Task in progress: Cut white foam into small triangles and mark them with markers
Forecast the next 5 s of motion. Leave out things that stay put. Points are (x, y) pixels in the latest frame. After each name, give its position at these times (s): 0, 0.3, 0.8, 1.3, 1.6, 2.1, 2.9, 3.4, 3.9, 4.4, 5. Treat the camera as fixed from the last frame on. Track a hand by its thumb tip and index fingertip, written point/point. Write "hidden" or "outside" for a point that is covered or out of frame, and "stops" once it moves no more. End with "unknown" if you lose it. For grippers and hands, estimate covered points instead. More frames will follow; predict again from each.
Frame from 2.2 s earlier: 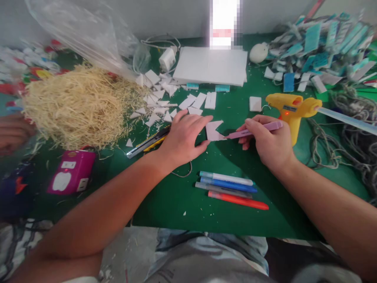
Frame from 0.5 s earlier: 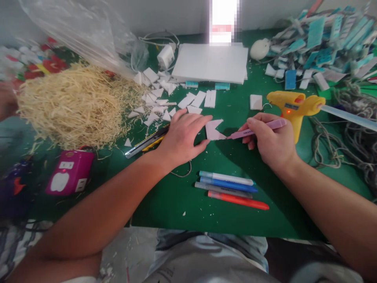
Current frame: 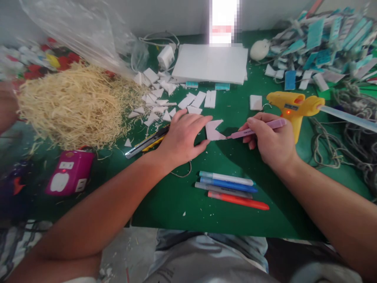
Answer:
left hand: (206, 137)/(212, 120) (205, 137)/(212, 120) (216, 145)/(213, 117) (206, 141)/(217, 118) (209, 136)/(213, 117) (206, 134)/(212, 119) (203, 140)/(219, 122) (197, 144)/(217, 122) (200, 143)/(217, 122) (204, 142)/(216, 122) (206, 140)/(221, 115)
right hand: (245, 121)/(244, 132) (243, 119)/(243, 132) (245, 112)/(243, 128) (246, 113)/(243, 126) (245, 113)/(242, 124) (243, 114)/(240, 126) (242, 113)/(240, 125) (242, 112)/(241, 124) (239, 117)/(243, 127) (235, 118)/(240, 129) (246, 109)/(245, 127)

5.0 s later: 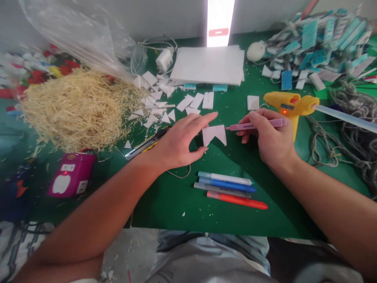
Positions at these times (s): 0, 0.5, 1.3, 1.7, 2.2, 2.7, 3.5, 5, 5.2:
pink marker pen: (256, 125) (256, 125) (249, 122) (242, 125) (256, 130) (252, 131) (251, 131) (246, 130) (248, 133)
left hand: (204, 141)/(218, 116) (207, 149)/(217, 124) (204, 139)/(216, 120) (204, 142)/(212, 118) (202, 145)/(214, 121) stops
right hand: (242, 109)/(242, 127) (242, 112)/(242, 126) (227, 133)/(227, 117) (226, 134)/(221, 123) (232, 116)/(238, 133) (227, 122)/(237, 134) (224, 120)/(236, 134) (226, 125)/(231, 132) (224, 126)/(230, 136)

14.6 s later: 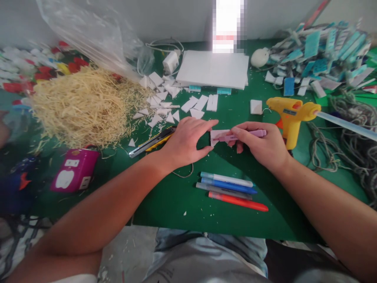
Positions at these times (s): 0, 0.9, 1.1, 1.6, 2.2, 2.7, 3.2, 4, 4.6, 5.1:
pink marker pen: (240, 136) (238, 134) (238, 134) (238, 134) (239, 135) (239, 136) (240, 136) (243, 136) (240, 136) (249, 134)
right hand: (226, 131)/(229, 137) (224, 130)/(226, 133) (225, 130)/(226, 133) (226, 131)/(227, 135) (226, 133)/(229, 137) (226, 132)/(229, 136) (226, 133)/(229, 137) (227, 130)/(233, 138) (225, 132)/(230, 136) (230, 124)/(235, 135)

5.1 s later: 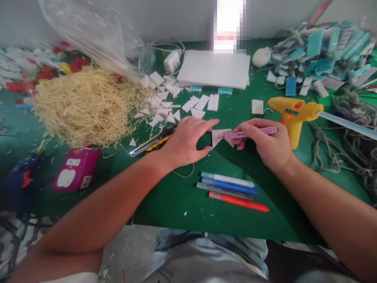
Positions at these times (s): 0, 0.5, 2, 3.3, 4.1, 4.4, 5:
pink marker pen: (250, 134) (257, 122) (253, 121) (247, 124) (246, 125) (245, 126) (243, 127)
small white foam triangle: (198, 114) (199, 117) (213, 144) (216, 147) (214, 142) (213, 143) (216, 147)
left hand: (209, 144)/(218, 123) (192, 127)/(202, 109) (215, 150)/(218, 127) (210, 145)/(216, 148) (209, 144)/(213, 121) (208, 145)/(217, 122) (214, 151)/(218, 126)
right hand: (231, 124)/(236, 135) (248, 108)/(247, 118) (241, 117)/(240, 116) (234, 132)/(230, 118) (232, 133)/(227, 120) (230, 133)/(225, 120) (228, 135)/(223, 121)

